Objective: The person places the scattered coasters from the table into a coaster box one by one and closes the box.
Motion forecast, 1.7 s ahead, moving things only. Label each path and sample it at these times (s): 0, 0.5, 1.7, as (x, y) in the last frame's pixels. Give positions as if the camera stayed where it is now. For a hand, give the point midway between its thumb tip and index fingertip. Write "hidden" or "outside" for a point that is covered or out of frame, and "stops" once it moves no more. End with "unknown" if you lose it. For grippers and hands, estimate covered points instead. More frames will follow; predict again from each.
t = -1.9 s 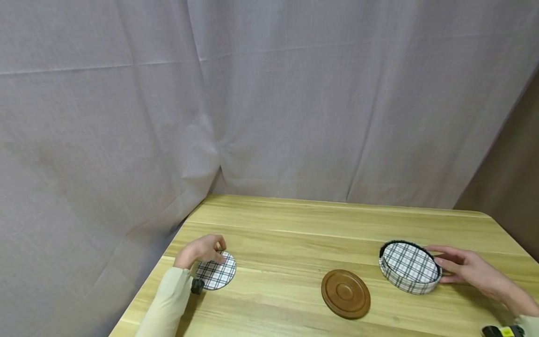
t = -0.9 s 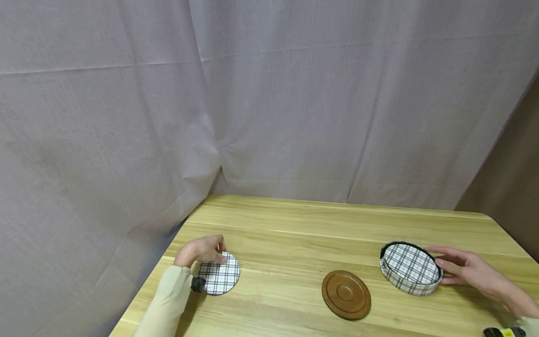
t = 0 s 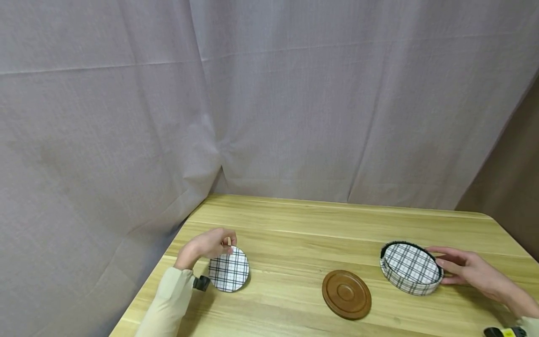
white plaid round coaster: (229, 269) (245, 266) (291, 244)
left hand: (243, 248) (250, 248) (287, 231)

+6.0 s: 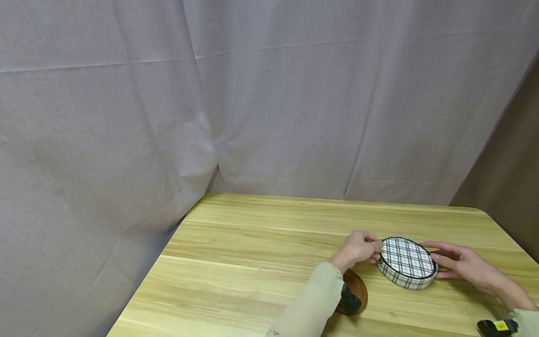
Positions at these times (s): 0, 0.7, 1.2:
left hand: (391, 245) (383, 254) (371, 260)

